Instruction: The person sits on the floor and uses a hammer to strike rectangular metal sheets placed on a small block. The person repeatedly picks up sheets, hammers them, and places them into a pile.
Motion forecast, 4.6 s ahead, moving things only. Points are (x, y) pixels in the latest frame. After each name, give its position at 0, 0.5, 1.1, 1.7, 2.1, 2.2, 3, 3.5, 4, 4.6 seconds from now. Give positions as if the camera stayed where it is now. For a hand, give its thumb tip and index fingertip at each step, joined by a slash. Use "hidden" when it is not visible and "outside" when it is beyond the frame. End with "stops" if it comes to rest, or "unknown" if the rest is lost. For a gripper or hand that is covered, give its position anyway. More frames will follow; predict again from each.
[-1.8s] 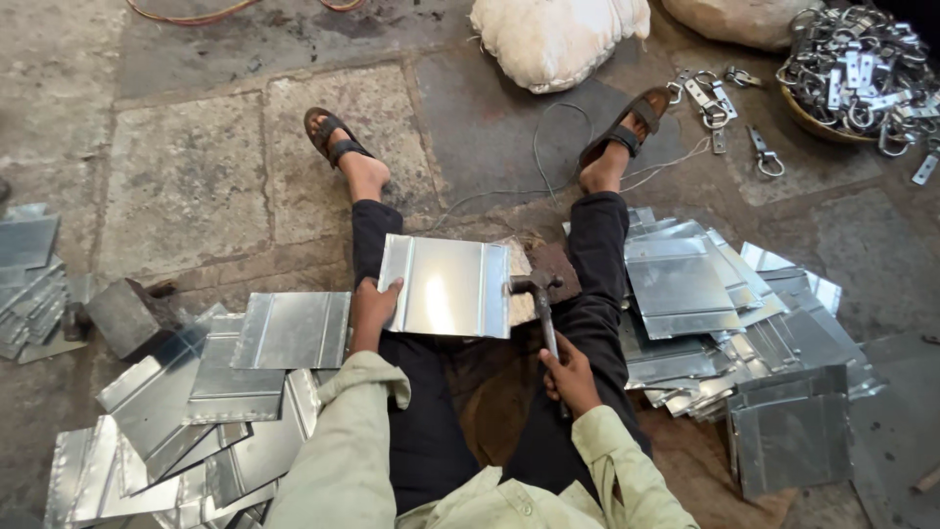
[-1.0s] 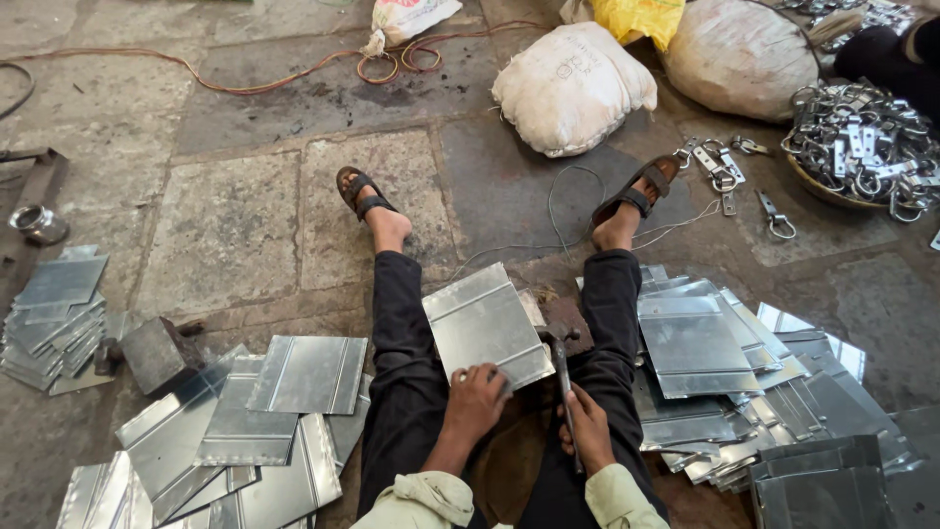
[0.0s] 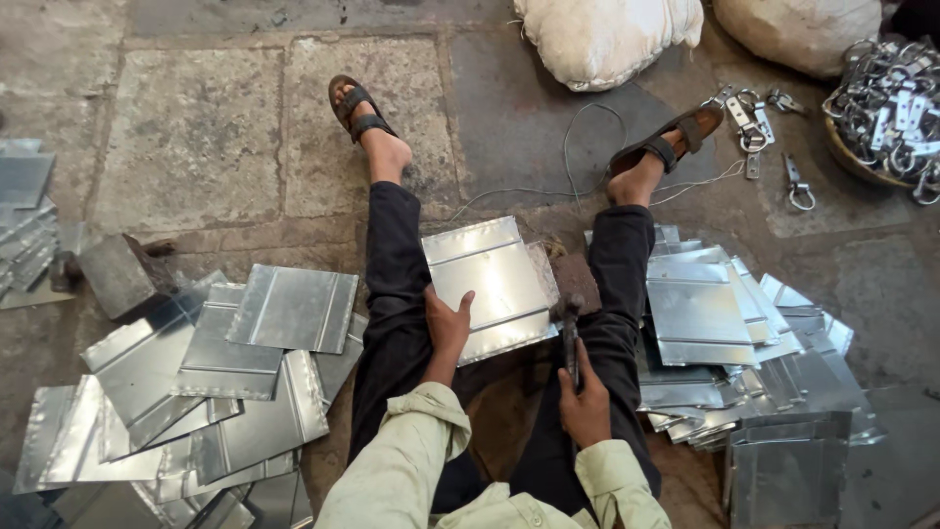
metal hammer: (570, 341) (597, 320) (585, 294) (592, 300) (574, 307) (553, 309) (543, 312) (558, 301) (562, 305) (572, 305)
ridged rectangular metal sheet: (489, 289) (484, 252) (490, 244) (493, 247) (493, 251) (488, 242) (495, 244) (496, 245) (497, 245) (495, 254)
left hand: (472, 294)/(432, 283) (468, 255)/(425, 251) (473, 249)/(432, 246) (475, 249)/(435, 245) stops
right hand: (559, 368)/(578, 334) (578, 362)/(604, 328) (576, 340)/(593, 306) (576, 333)/(590, 307) (560, 341)/(574, 311) (559, 339)/(567, 309) (551, 335)/(560, 308) (552, 342)/(565, 315) (555, 350)/(567, 322) (568, 337)/(579, 313)

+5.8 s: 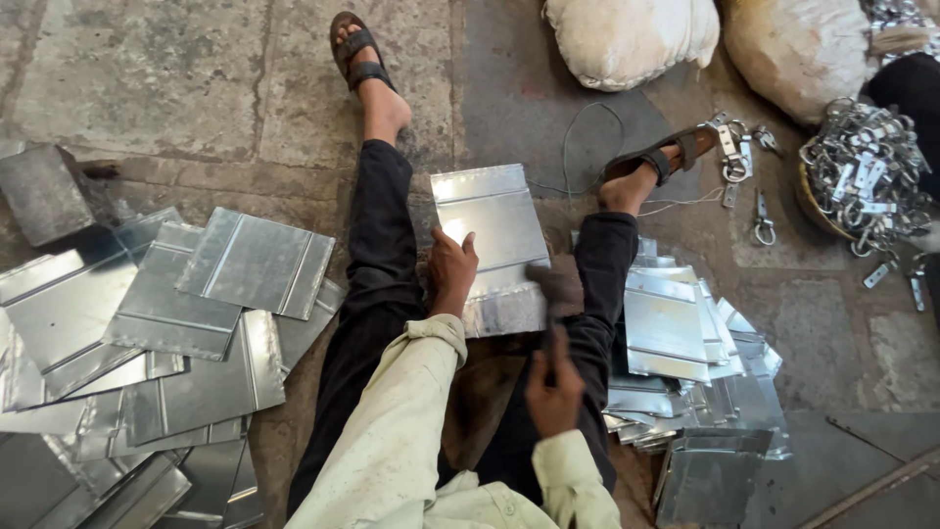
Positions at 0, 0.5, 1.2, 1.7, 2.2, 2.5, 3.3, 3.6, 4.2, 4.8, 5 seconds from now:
metal hammer: (554, 320) (513, 321) (519, 322) (536, 324) (575, 368) (581, 362) (566, 345) (560, 338) (550, 341) (583, 302) (616, 282)
ridged rectangular metal sheet: (489, 231) (489, 232) (490, 236) (487, 234) (432, 255) (461, 286) (474, 299) (466, 301) (444, 283) (449, 294) (451, 293)
left hand: (471, 235)/(436, 229) (470, 236)/(434, 227) (461, 234)/(434, 227) (452, 238)/(422, 230) (406, 277)/(383, 268) (433, 245)/(432, 226) (454, 287)/(431, 247) (419, 308)/(386, 292) (401, 291)/(361, 261) (415, 296)/(374, 262) (415, 295)/(374, 261)
right hand: (534, 352)/(551, 324) (517, 350)/(530, 325) (512, 354)/(525, 329) (533, 355)/(546, 331) (566, 370)/(566, 367) (575, 365)/(570, 362) (549, 371)/(573, 346) (536, 374)/(566, 343) (540, 379)/(536, 390) (577, 356)/(562, 371) (586, 326)/(568, 340)

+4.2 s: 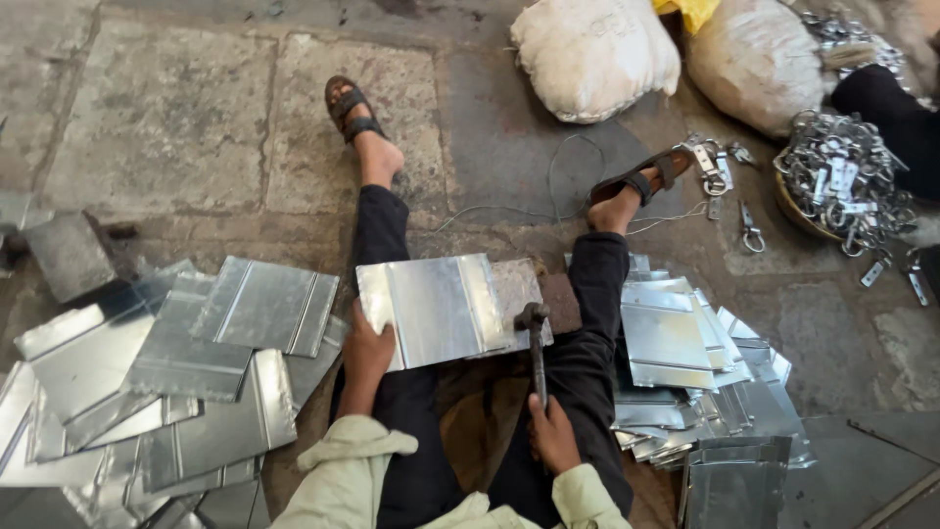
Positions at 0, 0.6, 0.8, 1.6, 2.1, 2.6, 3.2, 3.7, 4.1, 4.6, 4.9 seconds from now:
metal hammer: (536, 356) (553, 310) (578, 288) (569, 302) (556, 324) (526, 347) (543, 336) (543, 358) (523, 366) (520, 353) (585, 339)
ridged rectangular metal sheet: (433, 310) (439, 320) (441, 319) (431, 310) (430, 312) (420, 303) (419, 302) (410, 305) (420, 302) (234, 320) (151, 361)
left hand: (394, 320)/(355, 295) (405, 323)/(367, 294) (406, 322)/(367, 294) (402, 320)/(360, 293) (400, 320)/(358, 297) (392, 319)/(347, 300) (390, 322)/(348, 306) (383, 322)/(341, 304) (373, 318)/(344, 308) (318, 335)/(314, 331) (295, 345)/(287, 339)
right hand: (529, 392)/(527, 405) (558, 364)/(546, 381) (564, 335)/(550, 351) (557, 355)/(548, 374) (542, 363)/(538, 375) (526, 372)/(530, 387) (541, 385)/(537, 399) (545, 391)/(546, 405) (541, 390)/(543, 403) (510, 376)/(516, 395) (585, 371)/(591, 370)

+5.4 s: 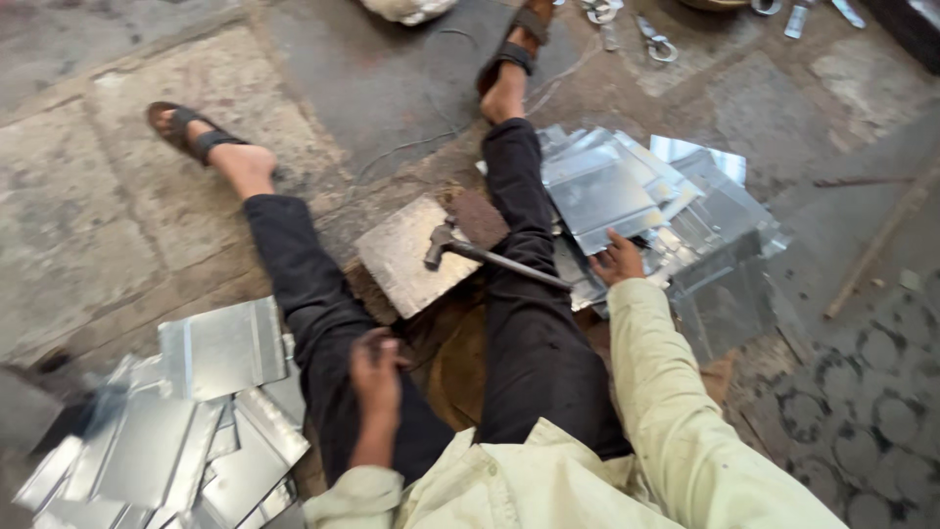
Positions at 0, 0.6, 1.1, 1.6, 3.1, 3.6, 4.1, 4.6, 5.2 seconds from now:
metal hammer: (485, 257) (485, 257) (485, 257) (457, 302) (447, 268) (627, 233) (584, 155) (463, 225) (442, 241)
ridged rectangular metal sheet: (602, 201) (573, 184) (407, 291) (360, 268) (350, 258) (358, 258) (363, 260) stops
left hand: (390, 341)/(385, 331) (393, 327)/(404, 320) (372, 330)/(359, 320) (303, 298)/(287, 289) (297, 283)/(279, 270) (301, 283)/(284, 269) stops
right hand: (608, 230)/(610, 230) (563, 210)/(568, 200) (399, 336)/(395, 321) (478, 311)/(468, 310) (483, 305)/(486, 313) (591, 282)/(544, 284) (569, 253)/(542, 254) (504, 265)/(502, 286) (483, 279)/(487, 294)

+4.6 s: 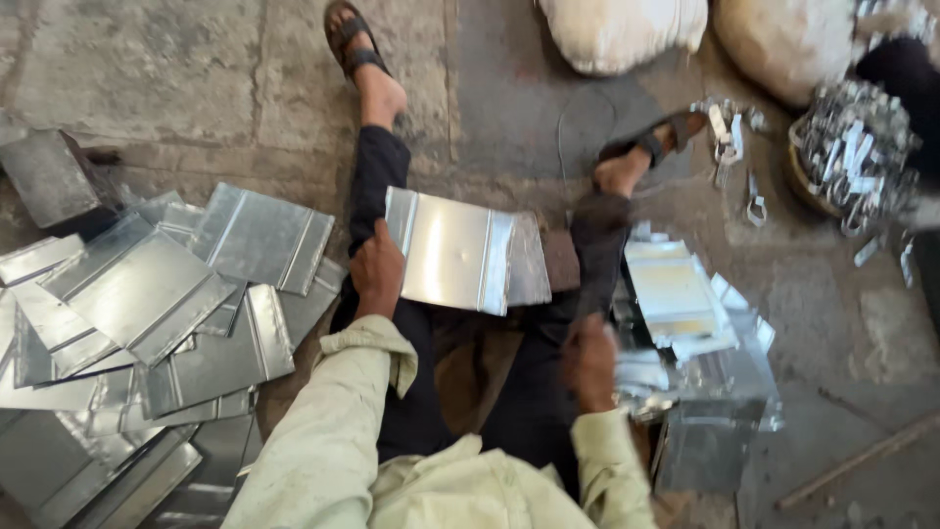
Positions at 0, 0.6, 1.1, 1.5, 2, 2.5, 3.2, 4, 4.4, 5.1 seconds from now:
metal hammer: (595, 272) (551, 273) (590, 269) (721, 232) (589, 238) (553, 243) (553, 255) (585, 247) (549, 279) (590, 244)
right hand: (595, 323)/(578, 340) (553, 322)/(549, 337) (590, 317)/(573, 310) (681, 306)/(640, 311) (601, 286)/(581, 312) (571, 280)/(561, 307) (561, 285)/(555, 310) (588, 298)/(576, 323) (564, 315)/(558, 341) (573, 296)/(563, 316)

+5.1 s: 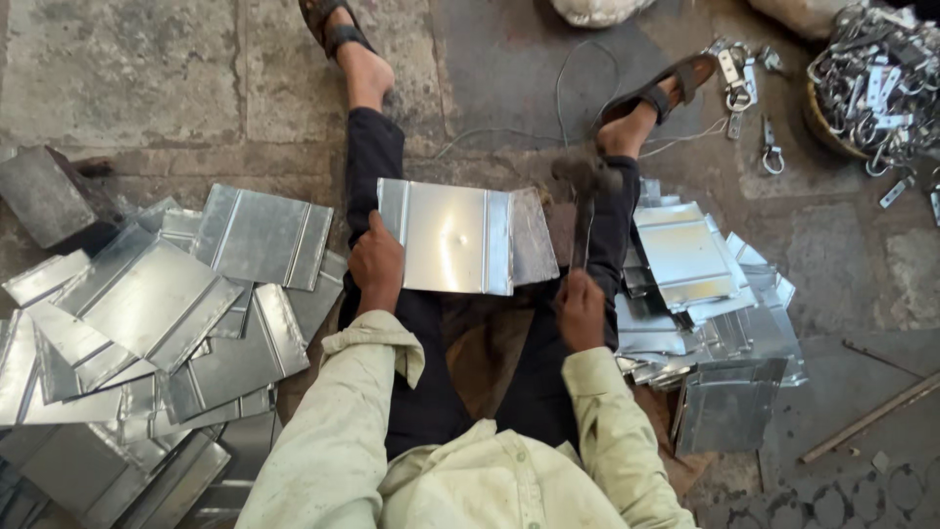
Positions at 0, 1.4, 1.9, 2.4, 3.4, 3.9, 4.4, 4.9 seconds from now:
metal hammer: (583, 220) (535, 257) (691, 336) (696, 253) (547, 249) (526, 278) (668, 317) (651, 274)
right hand: (570, 275)/(561, 295) (539, 293)/(534, 313) (617, 338)/(598, 315) (647, 305)/(618, 303) (556, 291)/(547, 310) (540, 313)/(539, 325) (614, 333)/(602, 330) (623, 328)/(597, 331)

